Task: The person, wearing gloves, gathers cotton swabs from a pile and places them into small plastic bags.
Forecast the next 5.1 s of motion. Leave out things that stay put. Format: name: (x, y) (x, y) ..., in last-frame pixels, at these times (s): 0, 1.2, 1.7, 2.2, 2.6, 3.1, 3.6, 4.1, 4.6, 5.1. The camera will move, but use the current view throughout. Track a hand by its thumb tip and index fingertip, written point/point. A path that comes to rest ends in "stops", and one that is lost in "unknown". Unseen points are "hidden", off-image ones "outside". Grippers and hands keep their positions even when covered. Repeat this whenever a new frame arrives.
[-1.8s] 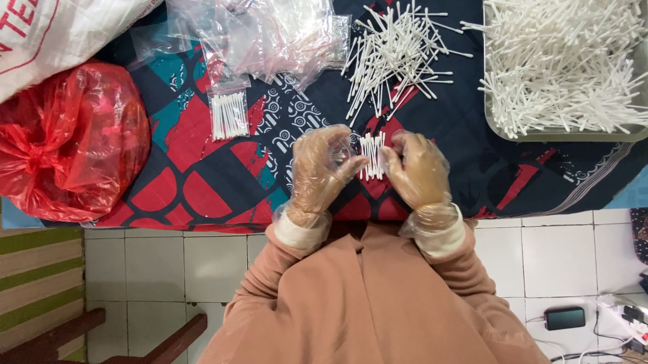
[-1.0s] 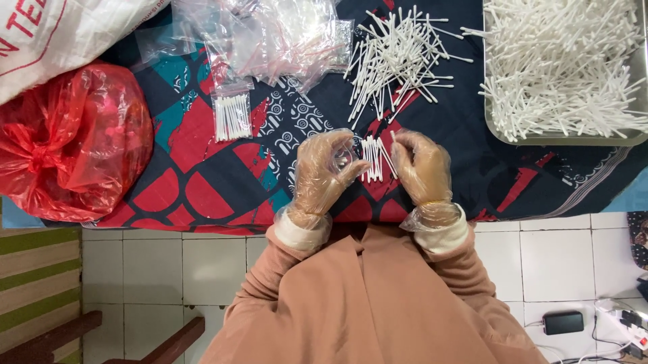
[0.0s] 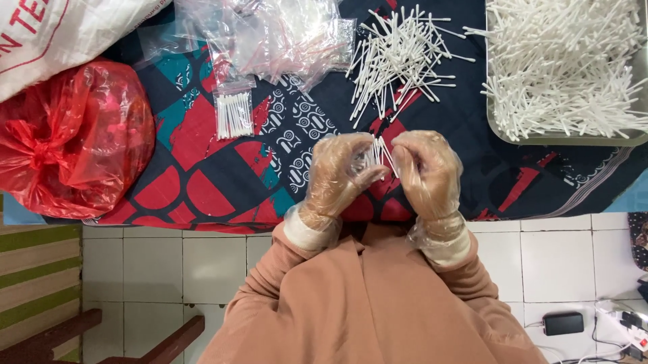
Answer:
small clear zip bag: (361, 161) (369, 159) (364, 160) (345, 155) (376, 165) (363, 162) (333, 152) (351, 160) (373, 172) (336, 156)
white cotton swab: (390, 158) (414, 149) hidden hidden hidden hidden hidden hidden hidden hidden
white cotton swab: hidden (392, 156) (392, 156) (389, 152) (414, 162) hidden hidden hidden hidden hidden
white cotton swab: hidden hidden hidden hidden hidden (385, 159) (380, 155) (398, 144) (381, 171) hidden
left hand: (392, 173)/(372, 142) (396, 171)/(379, 140) (391, 169)/(370, 136) (376, 163)/(355, 137) (405, 179)/(390, 145) (391, 173)/(373, 144) (364, 154)/(340, 133) (383, 167)/(362, 143) (401, 173)/(389, 152) (367, 162)/(344, 139)
right hand: (395, 144)/(393, 143) (433, 142)/(441, 142) (396, 147)/(393, 141) (392, 158)/(394, 155) (430, 153)/(441, 150) (390, 151)/(388, 147) (375, 159)/(385, 153) (397, 153)/(399, 130) (383, 166)/(390, 166) (373, 163)/(386, 148)

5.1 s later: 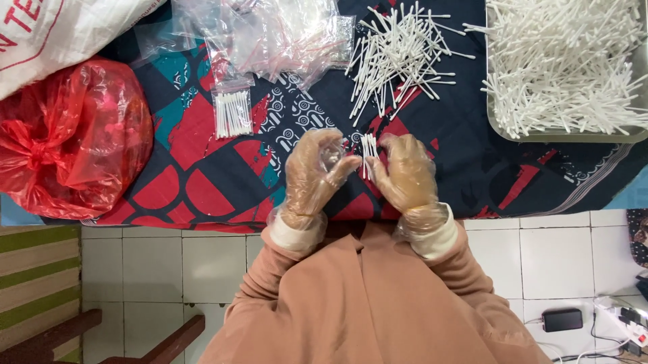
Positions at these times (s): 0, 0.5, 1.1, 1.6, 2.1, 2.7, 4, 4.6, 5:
small clear zip bag: (332, 154) (336, 159) (371, 163) (344, 158) (327, 157) (356, 163) (341, 160) (371, 172) (355, 168)
white cotton swab: (375, 151) (379, 148) (408, 159) hidden hidden hidden hidden hidden hidden
white cotton swab: hidden hidden hidden (378, 152) (373, 150) (395, 149) hidden hidden hidden
white cotton swab: hidden hidden hidden hidden hidden hidden (372, 146) (381, 162) hidden
left hand: (364, 160)/(340, 137) (368, 161)/(344, 139) (399, 177)/(386, 144) (377, 169)/(355, 140) (360, 163)/(336, 138) (382, 173)/(367, 146) (370, 163)/(352, 141) (389, 177)/(381, 149) (380, 171)/(366, 147)
right hand: (370, 161)/(383, 145) (383, 155)/(386, 155) (421, 151)/(433, 150) (386, 144)/(387, 136) (377, 148)/(382, 151) (404, 132)/(413, 125) (374, 157)/(380, 154) (380, 159)/(391, 158) (372, 159)/(370, 156)

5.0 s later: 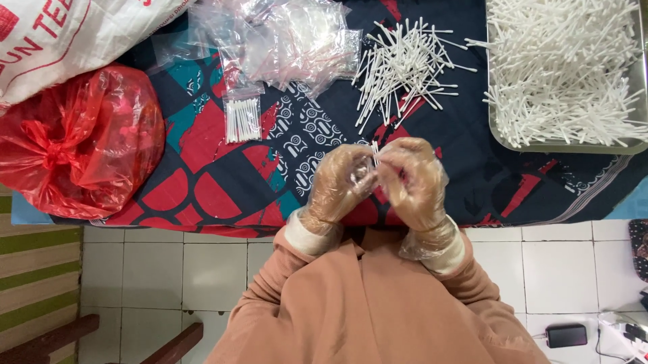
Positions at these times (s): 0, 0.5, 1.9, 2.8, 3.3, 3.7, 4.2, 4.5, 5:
small clear zip bag: (361, 173) (337, 162) (375, 173) (347, 165) (354, 166) (371, 169) (369, 171) (331, 157) (347, 164)
white cotton swab: hidden (375, 154) (391, 170) hidden hidden hidden hidden hidden hidden
white cotton swab: hidden hidden hidden (377, 155) (388, 146) (410, 163) hidden hidden hidden
white cotton swab: hidden hidden hidden hidden (390, 174) (390, 174) (374, 173) (366, 173) (404, 162)
left hand: (386, 177)/(374, 153) (360, 158)/(340, 145) (398, 178)/(381, 153) (378, 168)/(353, 152) (380, 169)/(359, 151) (398, 175)/(379, 153) (394, 176)/(379, 154) (363, 157)/(337, 142) (377, 169)/(352, 151)
right hand: (379, 164)/(378, 161) (376, 165)/(383, 162) (402, 166)/(406, 167) (377, 163)/(384, 159) (393, 154)/(394, 152) (428, 146)/(431, 142) (394, 157)/(390, 156) (367, 181)/(366, 174) (409, 143)/(417, 136)

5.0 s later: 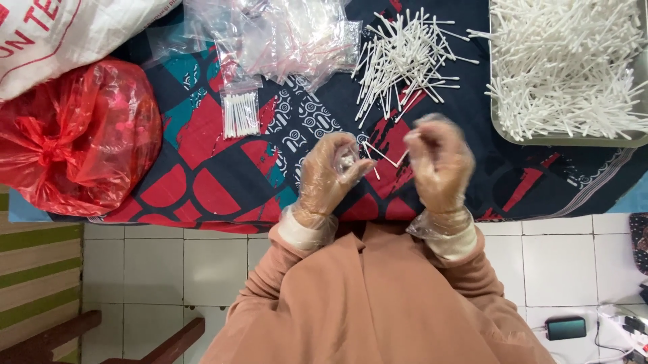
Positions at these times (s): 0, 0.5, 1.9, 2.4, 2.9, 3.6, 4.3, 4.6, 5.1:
small clear zip bag: (346, 159) (380, 176) (371, 173) (353, 167) (340, 160) (374, 177) (375, 173) (411, 148) (394, 151)
white cotton swab: (404, 156) (387, 167) hidden hidden hidden hidden hidden hidden hidden
white cotton swab: (382, 155) hidden (398, 167) hidden hidden hidden hidden hidden hidden
white cotton swab: (372, 162) (372, 162) (372, 162) (372, 162) (361, 155) (377, 177) hidden hidden hidden
left hand: (376, 163)/(351, 145) (402, 180)/(394, 156) (395, 181)/(380, 156) (378, 171)/(362, 152) (369, 162)/(347, 148) (395, 183)/(389, 153) (401, 178)/(395, 152) (397, 168)/(391, 155) (402, 165)/(400, 155)
right hand: (409, 137)/(417, 129) (393, 160)/(400, 166) (413, 155)/(411, 159) (380, 159)/(372, 152) (369, 163)/(373, 160) (380, 176)/(383, 169) (372, 191)/(374, 169) (406, 174)/(409, 160) (373, 161)/(386, 157)

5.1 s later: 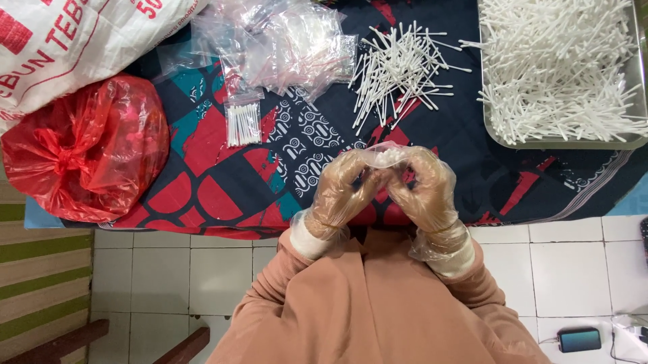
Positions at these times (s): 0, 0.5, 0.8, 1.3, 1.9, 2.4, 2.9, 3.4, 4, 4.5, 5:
small clear zip bag: (386, 157) (378, 158) (382, 159) (382, 162) (380, 164) (378, 160) (377, 160) (367, 156) (379, 160) (383, 164) (370, 173)
left hand: (394, 170)/(392, 160) (376, 175)/(374, 175) (376, 173)/(371, 172) (382, 178)/(379, 176) (382, 177)/(378, 184) (378, 174)/(371, 177) (383, 179)/(375, 181) (373, 169)/(364, 172) (375, 177)/(371, 175) (379, 182)/(376, 174) (382, 180)/(379, 159)
right hand: (365, 167)/(378, 162) (378, 175)/(385, 173) (372, 166)/(383, 163) (382, 169)/(392, 166) (379, 168)/(387, 162) (385, 167)/(390, 173) (379, 174)/(388, 178) (372, 178)/(375, 173) (381, 166)/(384, 164) (373, 171)/(381, 164) (368, 174)/(376, 170)

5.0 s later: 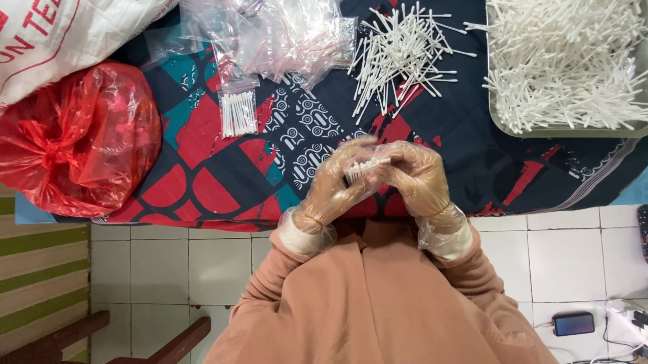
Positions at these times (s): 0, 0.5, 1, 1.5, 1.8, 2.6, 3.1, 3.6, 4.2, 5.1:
small clear zip bag: (369, 167) (344, 150) (342, 152) (340, 148) (346, 149) (365, 163) (375, 170) (345, 153) (360, 159) (354, 156)
white cotton swab: hidden hidden hidden (384, 133) (384, 133) (395, 151) (393, 162) hidden hidden hidden
white cotton swab: hidden hidden hidden (393, 141) (395, 138) (395, 138) (395, 138) (395, 138) (414, 145) hidden
left hand: (381, 174)/(379, 152) (353, 156)/(365, 143) (346, 153)/(355, 141) (349, 153)/(355, 141) (358, 154)/(361, 140) (371, 165)/(380, 150) (376, 171)/(387, 157) (355, 154)/(361, 144) (365, 159)/(371, 152) (361, 159)/(367, 148)
right hand: (367, 167)/(376, 163) (388, 129)/(390, 122) (379, 118)/(386, 114) (408, 156)/(420, 155) (396, 138)/(402, 123) (424, 150)/(415, 153) (403, 158)/(397, 159) (402, 128)/(398, 128) (419, 124)/(431, 113) (392, 135)/(389, 142)

